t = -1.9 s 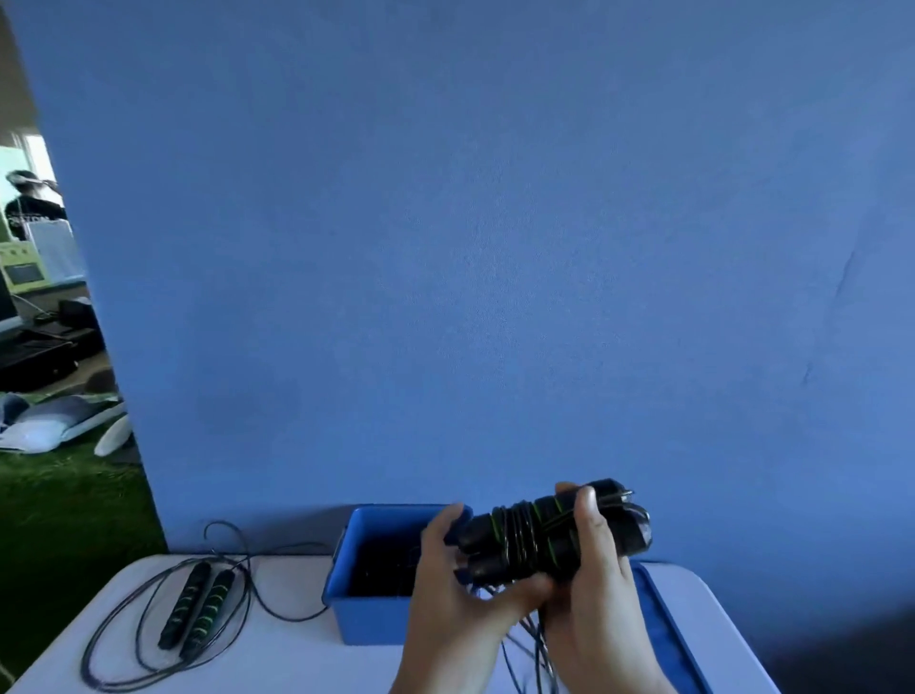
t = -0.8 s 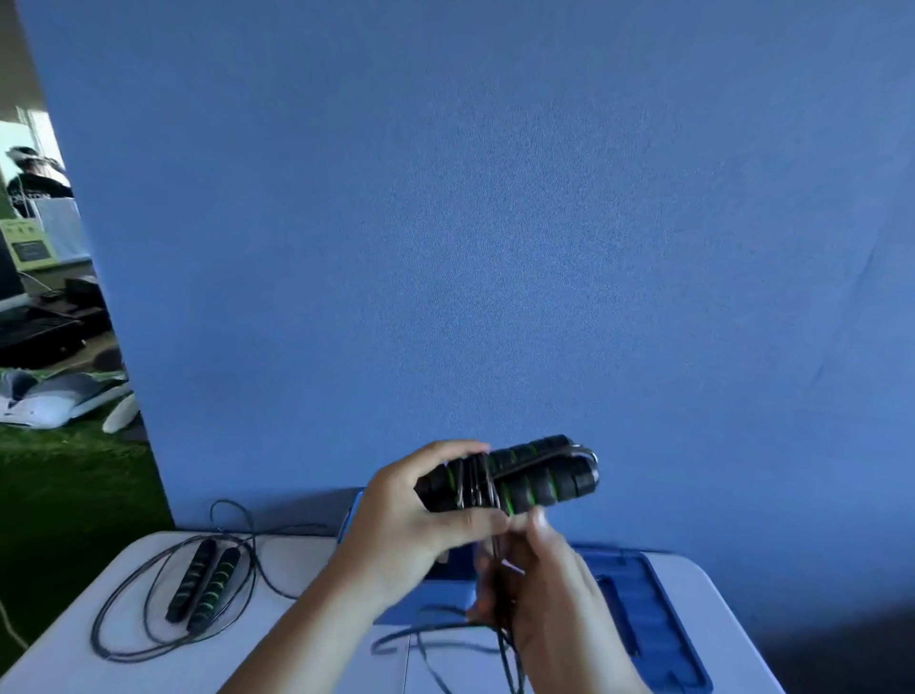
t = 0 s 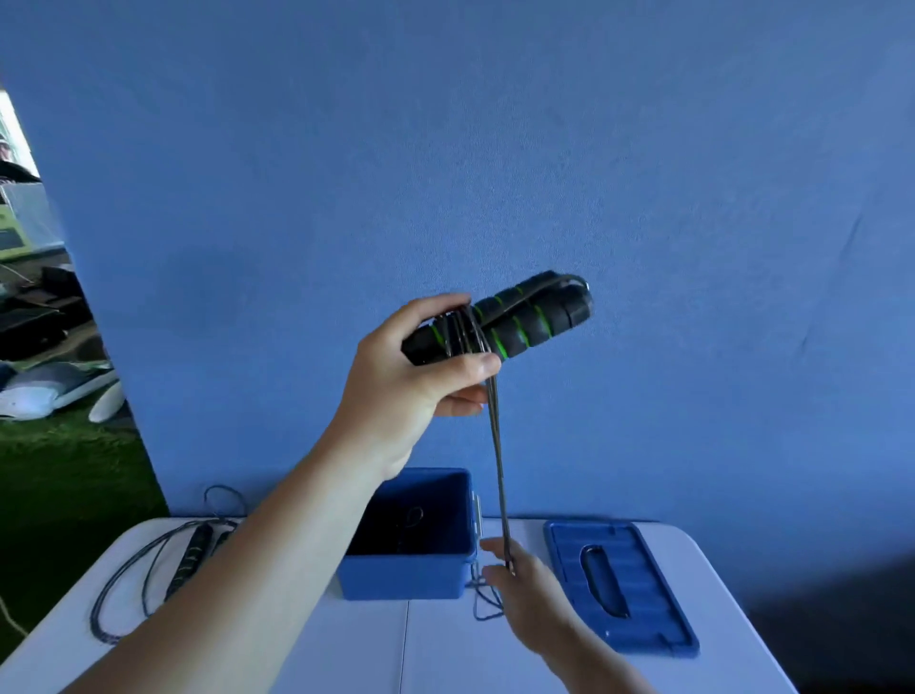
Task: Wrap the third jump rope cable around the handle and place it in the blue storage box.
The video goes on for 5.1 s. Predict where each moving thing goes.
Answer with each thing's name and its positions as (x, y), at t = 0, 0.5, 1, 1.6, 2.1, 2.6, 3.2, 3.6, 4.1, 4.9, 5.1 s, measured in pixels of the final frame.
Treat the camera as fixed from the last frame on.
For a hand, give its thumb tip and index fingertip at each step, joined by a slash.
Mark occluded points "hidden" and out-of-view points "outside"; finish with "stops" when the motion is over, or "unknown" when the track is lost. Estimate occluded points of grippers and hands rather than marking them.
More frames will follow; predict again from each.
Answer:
black and green jump rope: (496, 323) (472, 332) (489, 390) (508, 442) (487, 484) (466, 439) (459, 417) (473, 419) (505, 460) (445, 447) (456, 444)
left hand: (496, 368)/(475, 307) (471, 368)/(455, 315) (486, 421)/(479, 365) (495, 453)/(489, 409) (484, 474)/(476, 451) (455, 420)/(448, 416) (444, 391)/(432, 396) (453, 402)/(442, 403) (488, 435)/(479, 425) (437, 423)/(425, 425) (443, 421)/(432, 423)
right hand: (491, 568)/(477, 548) (486, 573)/(535, 548) (478, 456)/(459, 464) (491, 479)/(496, 514) (483, 431)/(519, 423) (485, 450)/(482, 476) (471, 482)/(463, 513) (484, 477)/(499, 527) (508, 463)/(523, 460) (475, 461)/(464, 488) (472, 483)/(461, 516)

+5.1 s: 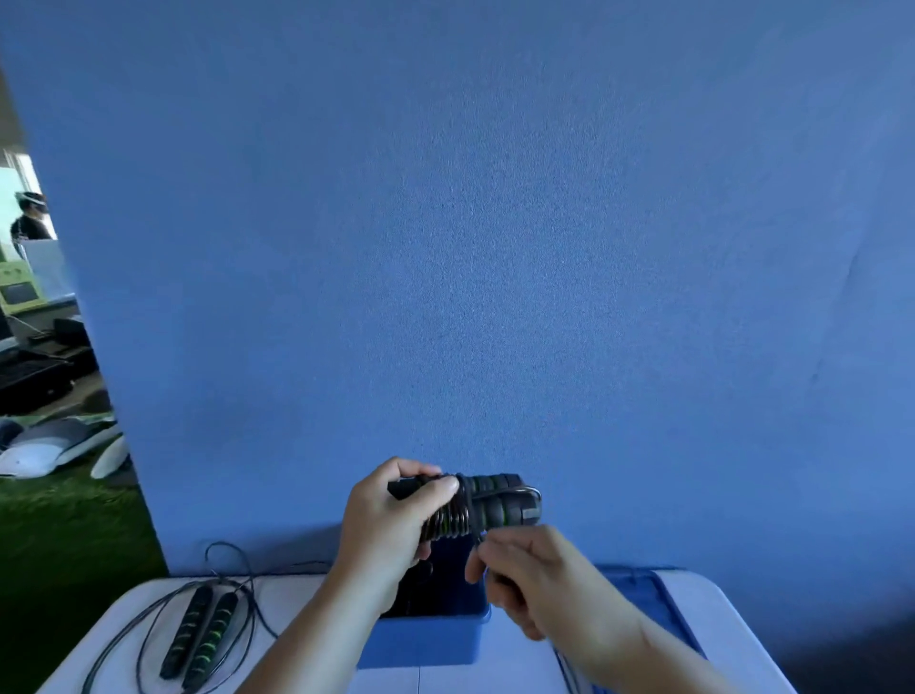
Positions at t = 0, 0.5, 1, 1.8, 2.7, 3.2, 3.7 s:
black and green jump rope: (467, 505) (483, 504) (500, 549) (475, 511) (531, 530) (537, 540) (529, 561)
left hand: (452, 479)/(441, 481) (462, 480)/(455, 484) (491, 517)/(475, 509) (464, 481)/(454, 488) (523, 617)/(553, 482) (536, 593)/(577, 492) (514, 604)/(542, 523)
right hand: (486, 547)/(475, 586) (501, 558)/(489, 602) (501, 484)/(549, 490) (509, 525)/(505, 567) (555, 557)/(549, 570) unknown

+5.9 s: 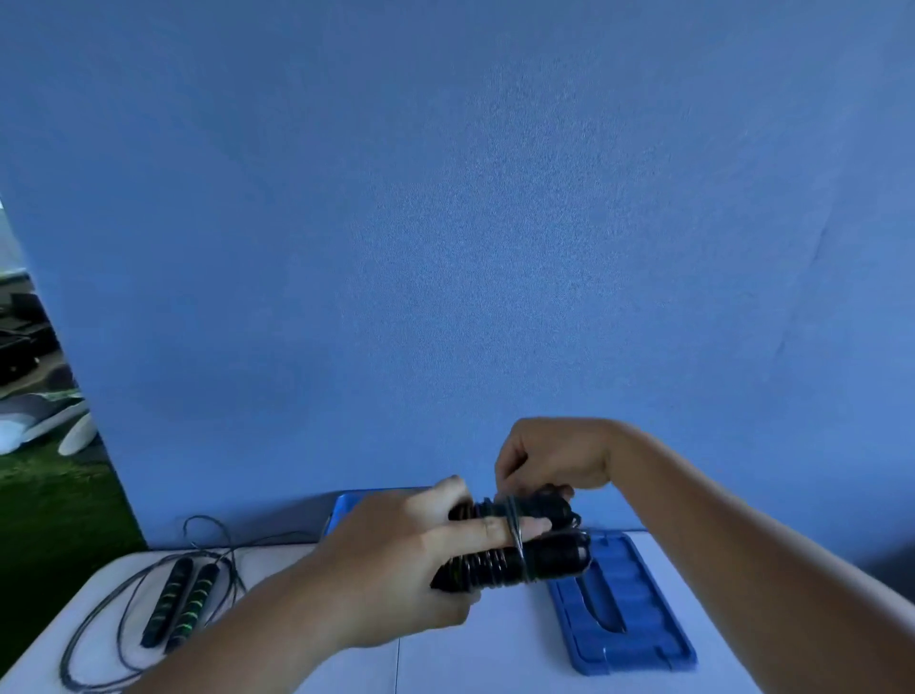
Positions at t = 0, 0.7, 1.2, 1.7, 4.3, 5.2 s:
black and green jump rope: (510, 547) (478, 542) (478, 547) (478, 548) (465, 487) (424, 501)
left hand: (494, 600)/(522, 519) (493, 595)/(500, 502) (503, 594)/(500, 511) (504, 574)/(497, 501) (486, 524)/(447, 442) (348, 507)/(357, 492)
right hand: (501, 503)/(521, 507) (482, 472)/(504, 490) (515, 516)/(517, 539) (498, 532)/(521, 537) (479, 545)/(493, 549) (436, 509)/(434, 493)

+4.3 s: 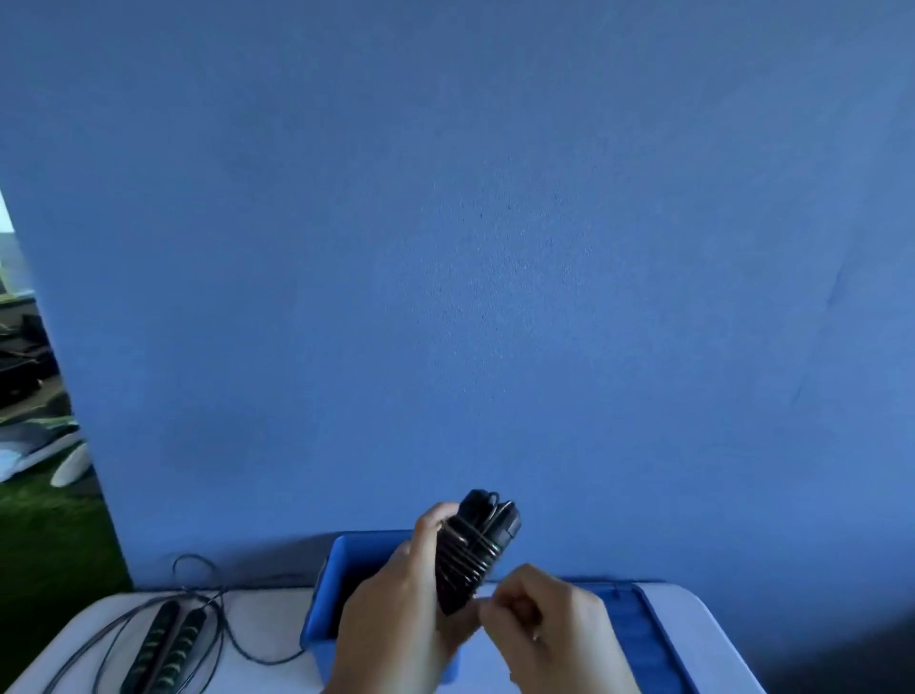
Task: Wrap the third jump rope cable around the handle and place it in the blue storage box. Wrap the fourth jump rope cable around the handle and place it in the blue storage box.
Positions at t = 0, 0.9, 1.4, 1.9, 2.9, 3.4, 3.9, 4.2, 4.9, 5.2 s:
black and green jump rope: (472, 548) (425, 553) (427, 552) (427, 576) (426, 586) (426, 583) (421, 616) stops
blue storage box: (372, 587) (372, 587) (372, 587) (372, 587) (387, 601) (391, 610) (395, 608) (398, 611) (405, 621) (407, 622)
left hand: (495, 590)/(454, 498) (346, 560)/(356, 541) (340, 578)/(315, 549) (321, 593)/(318, 587) (317, 605)/(310, 576) (318, 610)/(309, 577) (325, 595)/(320, 567) (338, 594)/(318, 579) (365, 658)/(320, 596) (366, 657)/(318, 597)
right hand: (487, 615)/(502, 621) (439, 563)/(437, 544) (439, 556)/(431, 553) (429, 569)/(440, 569) (439, 625)/(435, 619) (439, 616)/(430, 616) (411, 644)/(440, 600) (413, 648)/(444, 600) (423, 649)/(451, 603) (427, 652)/(454, 605)

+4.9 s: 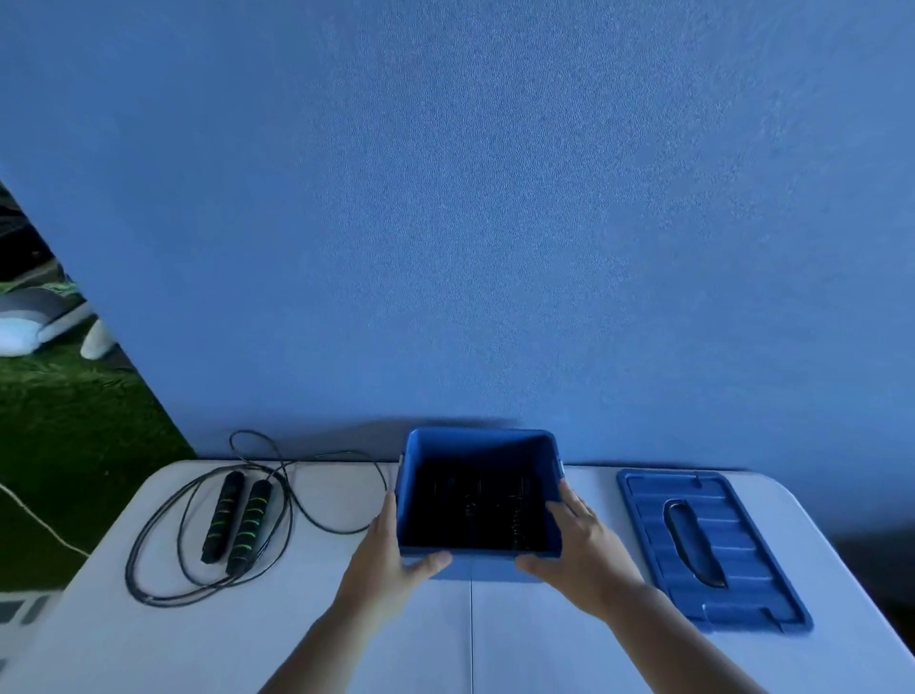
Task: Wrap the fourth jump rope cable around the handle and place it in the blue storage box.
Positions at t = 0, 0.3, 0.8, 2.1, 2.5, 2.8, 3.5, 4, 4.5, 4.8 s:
black and green jump rope: (237, 522) (237, 522) (237, 522) (231, 521) (231, 527) (224, 532) (246, 596) (387, 682) (565, 672) (709, 657)
left hand: (450, 551)/(391, 484) (451, 550)/(390, 485) (373, 538)/(340, 500) (200, 545)/(214, 519) (210, 557)/(214, 527) (208, 560)/(220, 531) (229, 678)/(212, 584) outside (460, 643)/(512, 573) (649, 561)/outside
right hand: (517, 549)/(540, 500) (521, 552)/(544, 502) (469, 548)/(486, 507) (233, 532)/(244, 512) (233, 536)/(242, 500) (240, 539)/(233, 508) (265, 566)/(257, 582) (330, 639)/(327, 644) outside outside/(694, 607)

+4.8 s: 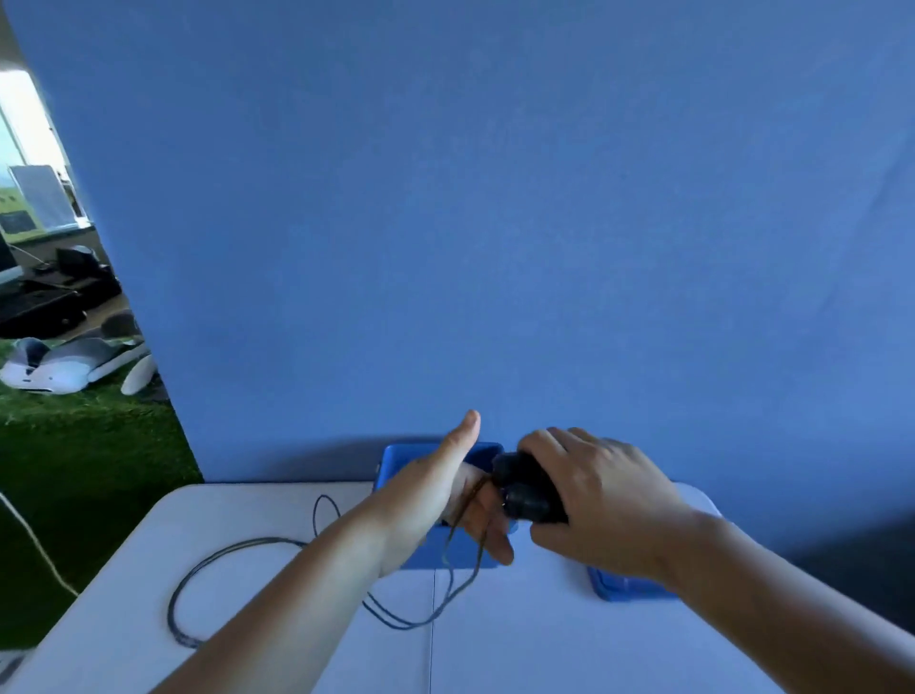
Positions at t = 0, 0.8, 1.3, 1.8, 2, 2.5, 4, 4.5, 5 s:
black and green jump rope: (529, 488) (644, 465) (655, 450) (647, 452) (641, 462) (631, 491) hidden (616, 452) (588, 499)
left hand: (478, 415)/(509, 535) (565, 440)/(548, 496) (570, 490)/(572, 547) (613, 527)/(591, 584) (583, 533)/(556, 568) (575, 484)/(530, 501) unknown
right hand: (545, 521)/(523, 465) (607, 457)/(596, 443) (665, 420)/(621, 379) (668, 413)/(638, 381) (661, 398)/(634, 399) (640, 419)/(609, 425) unknown

